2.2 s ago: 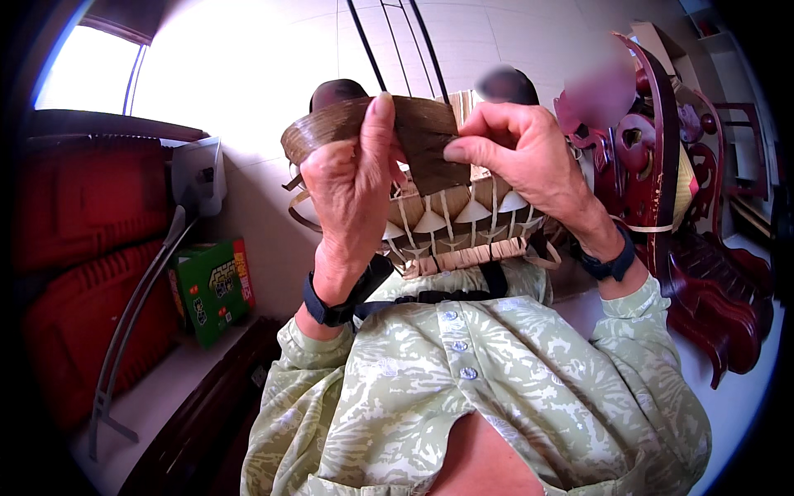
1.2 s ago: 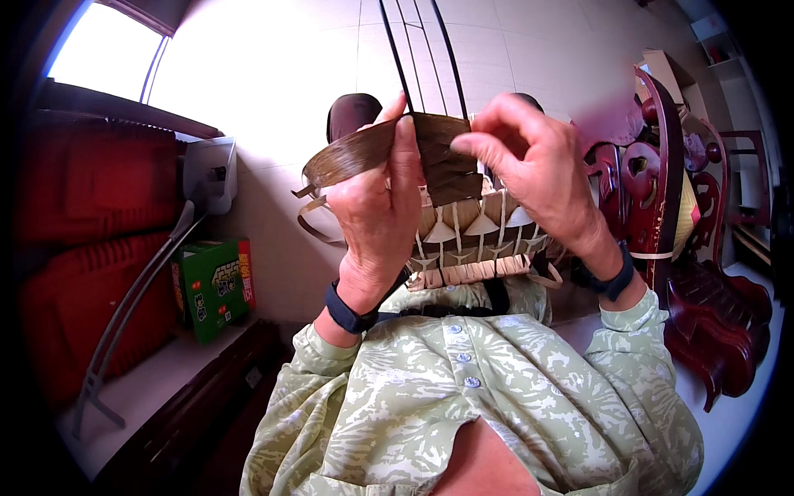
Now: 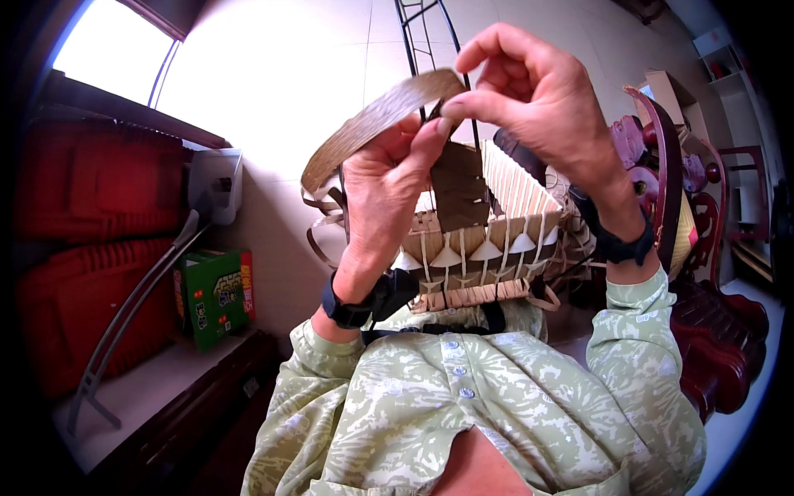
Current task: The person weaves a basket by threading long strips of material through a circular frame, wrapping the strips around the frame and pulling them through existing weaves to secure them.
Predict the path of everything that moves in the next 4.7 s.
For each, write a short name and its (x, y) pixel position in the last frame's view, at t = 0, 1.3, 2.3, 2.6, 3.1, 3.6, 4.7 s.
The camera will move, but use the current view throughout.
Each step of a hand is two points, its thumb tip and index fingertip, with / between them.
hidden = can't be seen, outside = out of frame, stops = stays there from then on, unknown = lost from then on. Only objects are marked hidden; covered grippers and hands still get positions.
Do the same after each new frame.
woven basket with black wire handle: (474, 223) (492, 206) (476, 224) (465, 211) (482, 211) (490, 247) (456, 203)
long flat brown weaving strip: (372, 118) (544, 82) (509, 67) (490, 150) (499, 143) (445, 155) (518, 172)
left hand: (437, 123)/(443, 124) (454, 145)/(457, 136) (461, 143)/(460, 142) (475, 167)/(471, 147) (463, 182)/(467, 168) (460, 190)/(454, 184) (477, 206)/(475, 189)
right hand: (465, 86)/(466, 61) (698, 97)/(663, 58) (584, 94)/(572, 103) (659, 196)/(664, 195) (607, 148)/(604, 153) (498, 177)/(490, 155) (490, 255)/(485, 255)

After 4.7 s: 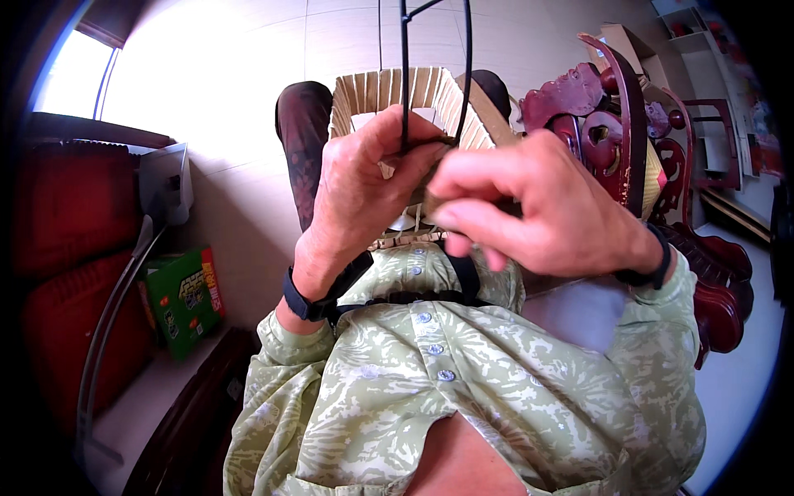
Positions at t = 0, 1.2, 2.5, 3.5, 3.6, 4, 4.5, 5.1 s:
woven basket with black wire handle: (409, 155) (425, 178) (397, 142) (426, 137) (423, 139) (416, 146) (428, 153) (475, 153)
long flat brown weaving strip: (478, 112) (438, 95) (406, 105) (391, 98) (329, 105) (430, 110) (431, 117) (415, 96)
left hand: (434, 155)/(430, 136) (415, 115)/(404, 108) (319, 85)/(370, 93) (304, 112)/(295, 102) (228, 144)/(228, 129) (357, 103)/(350, 80) (329, 119)/(327, 84) (299, 137)/(301, 111)
right hand: (457, 205)/(450, 207) (441, 134)/(446, 126) (424, 142)/(436, 139) (422, 147)/(444, 152) (421, 146)/(440, 153) (419, 148)/(429, 141) (420, 144)/(421, 133) (416, 146)/(438, 143)

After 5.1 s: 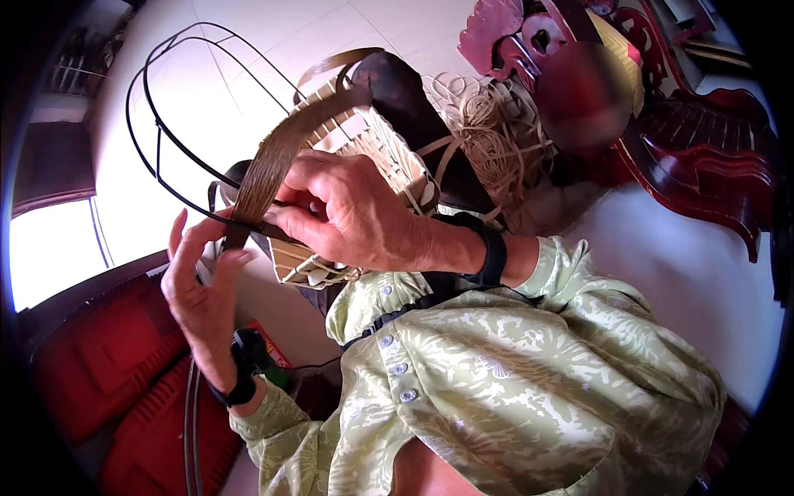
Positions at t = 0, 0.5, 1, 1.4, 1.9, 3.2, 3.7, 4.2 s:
woven basket with black wire handle: (341, 180) (353, 167) (359, 166) (324, 171) (290, 211) (302, 246) (313, 245) (320, 236)
long flat brown weaving strip: (270, 161) (274, 145) (257, 128) (182, 201) (207, 216) (203, 240) stops
left hand: (218, 248)/(207, 229) (172, 268)/(159, 245) (148, 266)/(139, 253) (128, 277)/(130, 272) (126, 288)/(115, 282) (236, 217)/(239, 213) (236, 221)/(242, 218) (237, 221)/(245, 220)
right hand: (280, 215)/(296, 200) (270, 223)/(272, 204) (275, 218)/(283, 202) (279, 212)/(293, 198) (285, 201)/(303, 195) (301, 214)/(292, 191) (316, 203)/(320, 191) (362, 212)/(365, 200)

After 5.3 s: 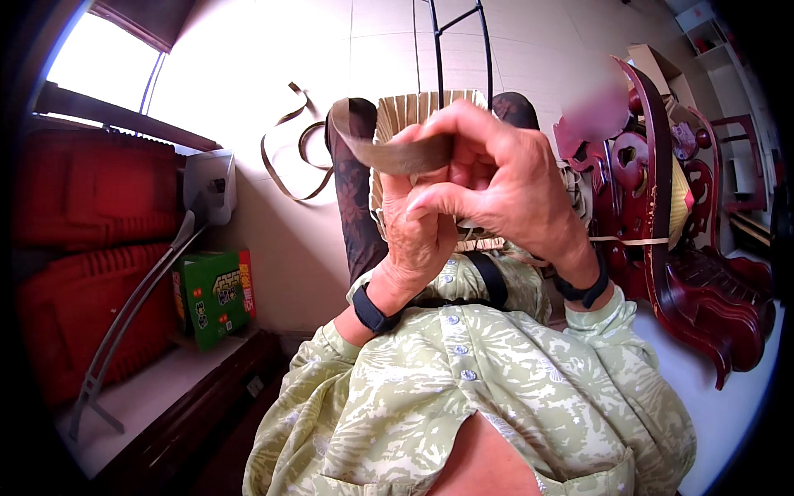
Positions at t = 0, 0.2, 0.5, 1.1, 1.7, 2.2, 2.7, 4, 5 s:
woven basket with black wire handle: (440, 174) (457, 177) (458, 175) (476, 169) (480, 153) (480, 153) (470, 160) (470, 158) (456, 152)
long flat brown weaving strip: (391, 156) (410, 111) (421, 89) (428, 95) (534, 77) (473, 63) (465, 88) (502, 118) (450, 197)
left hand: (408, 175)/(458, 144) (427, 140)/(432, 121) (443, 114)/(446, 102) (453, 132)/(455, 119) (454, 140)/(455, 128) (454, 144)/(446, 128) (448, 143)/(445, 133) (458, 142)/(456, 131) (443, 134)/(434, 122)
right hand: (421, 204)/(427, 142) (466, 119)/(464, 91) (473, 100)/(479, 73) (492, 79)/(461, 93) (671, 66)/(636, 42) (678, 135)/(679, 135) (564, 69)/(556, 66) (495, 136)/(496, 120) (491, 262)/(503, 248)

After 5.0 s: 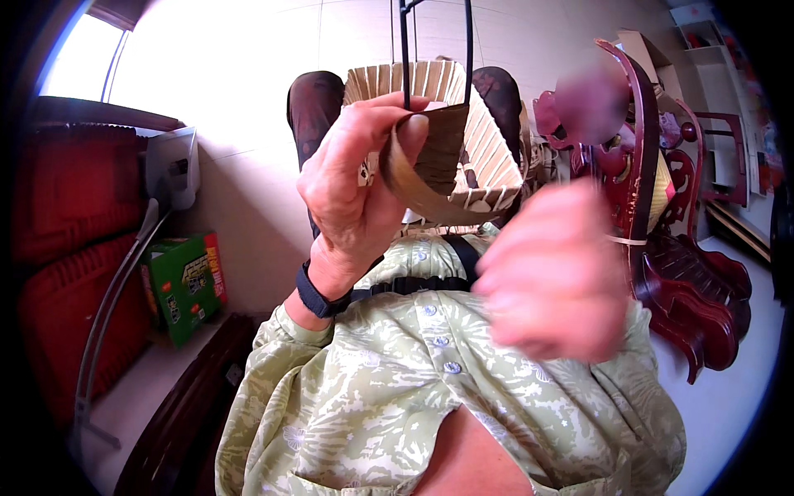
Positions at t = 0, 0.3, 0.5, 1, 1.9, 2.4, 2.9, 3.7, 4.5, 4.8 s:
woven basket with black wire handle: (432, 149) (430, 155) (432, 152) (417, 151) (404, 138) (406, 135) (405, 148) (414, 146) (416, 143) (409, 146)
long flat brown weaving strip: (424, 201) (433, 169) (453, 184) (443, 194) (460, 50) (378, 77) (316, 70) (287, 66) (295, 69) (456, 74)
left hand: (417, 126)/(407, 112) (397, 116)/(388, 113) (398, 114)/(392, 105) (431, 115)/(406, 106) (402, 58)/(410, 63) (221, 76)/(299, 75) (177, 125)/(182, 118) (135, 144)/(131, 139) (131, 105)/(124, 107) (413, 125)/(404, 93)
right hand: (471, 296)/(486, 288) (461, 184)/(466, 151) (486, 136)/(505, 92) (452, 124)/(453, 119) (439, 117)/(458, 129) (436, 130)/(446, 116) (435, 116)/(439, 112) (436, 120)/(443, 119) (435, 125)/(444, 128) (434, 125)/(448, 134)

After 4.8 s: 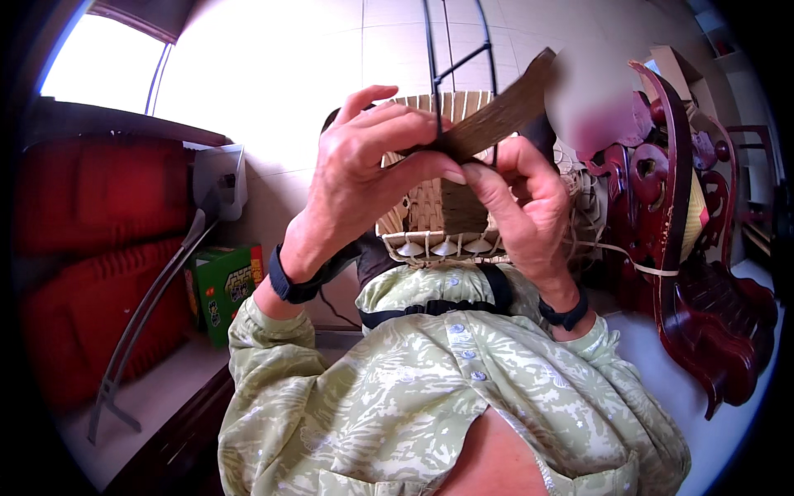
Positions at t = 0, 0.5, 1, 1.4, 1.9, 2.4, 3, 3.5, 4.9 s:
woven basket with black wire handle: (447, 188) (460, 189) (452, 188) (450, 185) (456, 196) (458, 199) (455, 195) (476, 195) (494, 184)
long flat brown weaving strip: (490, 122) (375, 107) (441, 108) (403, 125) (374, 130) (365, 182) (434, 233) (450, 207) (543, 127)
left hand: (451, 169)/(443, 139) (190, 150)/(184, 156) (372, 142)/(367, 125) (157, 225)/(149, 232) (413, 128)/(435, 146) (430, 163)/(426, 134) (474, 194)/(460, 136) (465, 135)/(449, 115) (484, 146)/(480, 150)
right hand: (470, 170)/(483, 178) (471, 171)/(490, 181) (474, 172)/(490, 183) (473, 165)/(488, 178) (493, 158)/(494, 173) (488, 163)/(501, 157) (464, 189)/(485, 158) (500, 127)/(509, 96) (723, 165)/(710, 156)

